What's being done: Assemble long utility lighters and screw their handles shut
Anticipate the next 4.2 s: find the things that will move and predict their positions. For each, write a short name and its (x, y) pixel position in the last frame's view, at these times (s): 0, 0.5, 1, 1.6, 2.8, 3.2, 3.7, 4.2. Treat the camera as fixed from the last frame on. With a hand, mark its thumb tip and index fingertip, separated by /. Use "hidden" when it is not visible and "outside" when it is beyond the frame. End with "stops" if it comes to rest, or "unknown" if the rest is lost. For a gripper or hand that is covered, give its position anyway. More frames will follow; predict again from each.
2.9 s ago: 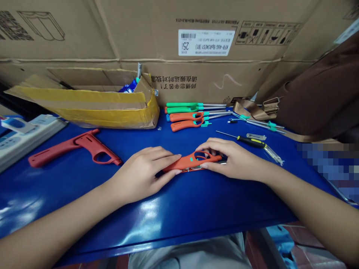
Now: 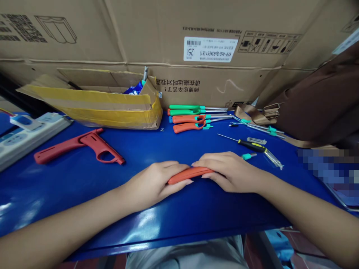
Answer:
orange utility lighter body with metal nozzle: (190, 174) (188, 165) (182, 156) (183, 162) (189, 159) (188, 162) (189, 166) (190, 166)
orange handle cover half: (190, 172) (188, 163) (182, 155) (183, 160) (189, 158) hidden hidden hidden
black and yellow screwdriver: (247, 144) (247, 144) (247, 144) (247, 144) (247, 144) (244, 142) (193, 140) (186, 134)
left hand: (190, 184)/(197, 173) (182, 173)/(187, 171) (176, 163)/(179, 160) (182, 167)/(173, 177) (177, 167)/(180, 157) (174, 167)/(178, 159) (177, 174)/(184, 163) (179, 175)/(183, 162)
right hand: (204, 176)/(194, 170) (210, 165)/(207, 164) (214, 156)/(212, 142) (210, 159)/(206, 157) (214, 157)/(216, 154) (243, 146)/(243, 143) (192, 142)/(190, 142) (185, 135)/(183, 135)

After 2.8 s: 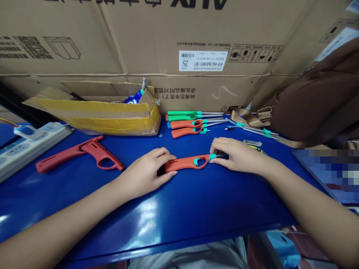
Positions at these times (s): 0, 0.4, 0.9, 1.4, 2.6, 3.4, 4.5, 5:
orange utility lighter body with metal nozzle: (187, 163) (186, 165) (188, 169) (189, 170) (195, 170) (193, 171) stops
black and yellow screwdriver: (253, 148) (240, 145) (191, 144) (183, 139) (206, 139) (202, 156) (199, 155) (194, 159)
left hand: (176, 171)/(179, 161) (173, 171)/(177, 163) (177, 178)/(182, 167) (178, 179)/(182, 166) (182, 168)/(183, 169) (183, 178)/(186, 179) (184, 185)/(191, 170) (185, 185)/(191, 170)
right hand: (211, 160)/(213, 158) (239, 148)/(240, 145) (190, 146)/(188, 146) (183, 140)/(181, 140) (206, 128)/(211, 125) (206, 165)/(201, 128) (201, 162)/(203, 133) (197, 170)/(198, 138)

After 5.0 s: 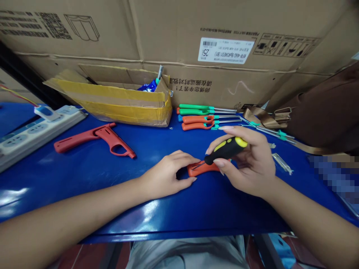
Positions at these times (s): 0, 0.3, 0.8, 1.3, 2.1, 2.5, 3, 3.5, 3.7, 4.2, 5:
black and yellow screwdriver: (222, 151) (215, 143) (204, 141) (205, 146) (211, 145) (204, 144) (204, 146) (203, 144) (207, 144) (201, 148) (202, 150)
right hand: (214, 164)/(224, 130) (207, 156)/(213, 117) (197, 149)/(189, 119) (208, 147)/(192, 131) (200, 156)/(192, 123) (207, 147)/(192, 122) (203, 153)/(190, 133) (203, 150)/(188, 126) (199, 152)/(192, 130) (204, 156)/(186, 134) (202, 157)/(186, 131)

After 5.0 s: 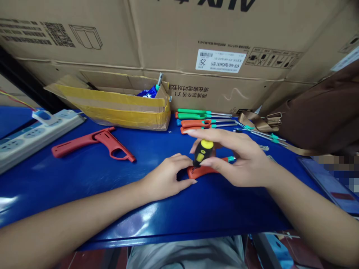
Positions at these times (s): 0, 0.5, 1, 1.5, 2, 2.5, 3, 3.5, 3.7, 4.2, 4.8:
orange utility lighter body with metal nozzle: (204, 170) (202, 170) (202, 169) (204, 169) (204, 170) (197, 166) (206, 159) (199, 113) (199, 116) (204, 115) (197, 116)
black and yellow screwdriver: (202, 152) (202, 151) (206, 152) (207, 151) (204, 150) (241, 120) (234, 143) (239, 143) (240, 143) (236, 144) (236, 144)
red handle shell half: (114, 144) (114, 144) (114, 144) (114, 144) (114, 144) (114, 144) (114, 144) (114, 144) (114, 144) (114, 144) (147, 155)
left hand: (196, 182)/(199, 170) (196, 181)/(199, 169) (196, 182)/(199, 168) (196, 182)/(199, 169) (196, 180)/(199, 169) (180, 175)/(191, 160) (198, 160)/(205, 155) (190, 117)/(189, 115) (193, 117)/(194, 116) (197, 119)/(201, 114) (131, 157)/(153, 158)
right hand: (201, 160)/(186, 135) (201, 160)/(192, 143) (204, 163)/(194, 146) (213, 151)/(194, 141) (207, 155)/(194, 145) (236, 121)/(234, 112) (233, 147)/(227, 144) (236, 149)/(232, 144) (232, 147)/(231, 143) (229, 146)/(227, 141) (227, 146)/(225, 141)

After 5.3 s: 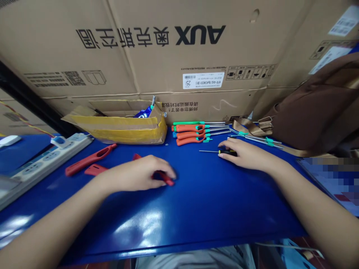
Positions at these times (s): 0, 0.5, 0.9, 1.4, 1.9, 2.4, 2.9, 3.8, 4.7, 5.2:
red handle shell half: (157, 172) (201, 202) (197, 188) (196, 164) (195, 167) (193, 162) stops
red handle shell half: (98, 171) (122, 180) (145, 177) (197, 187) (198, 184) (200, 181) (199, 181) (193, 173) stops
metal nozzle tube with teal collar and wire: hidden hidden hidden hidden hidden (245, 135) (246, 134) (214, 153) (215, 158) (214, 166)
left hand: (159, 182)/(173, 180) (125, 185)/(140, 172) (144, 181)/(153, 184) (201, 200)/(207, 184) (189, 190)/(193, 181) (185, 175)/(191, 172) (183, 172)/(188, 169) (189, 182)/(191, 175) (186, 175)/(192, 164) (185, 170)/(190, 166)
right hand: (219, 155)/(218, 149) (214, 180)/(209, 167) (210, 180)/(213, 178) (208, 164)/(210, 163) (210, 165)/(205, 165) (251, 144)/(247, 139) (252, 138)/(250, 138) (215, 154)/(212, 155) (215, 157)/(210, 162) (213, 169)/(212, 168)

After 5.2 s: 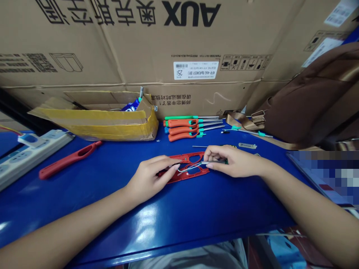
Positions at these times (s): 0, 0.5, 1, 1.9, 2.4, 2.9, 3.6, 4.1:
red handle shell half: (185, 173) (186, 174) (185, 174) (183, 176) (184, 176) (184, 175) (180, 176) (179, 177)
metal nozzle tube with teal collar and wire: (208, 163) (209, 167) (210, 170) (210, 172) (210, 172) (210, 172) (226, 166) (225, 166)
left hand: (177, 168)/(183, 164) (180, 172)/(186, 169) (181, 173)/(186, 169) (182, 182)/(188, 170) (182, 181)/(189, 170) (182, 180)/(187, 170) stops
right hand: (206, 166)/(206, 165) (210, 170)/(206, 169) (210, 173)/(207, 174) (211, 173)/(208, 176) (212, 173)/(210, 177) (207, 172)/(208, 176) (193, 183)/(185, 179) (189, 179)/(188, 180)

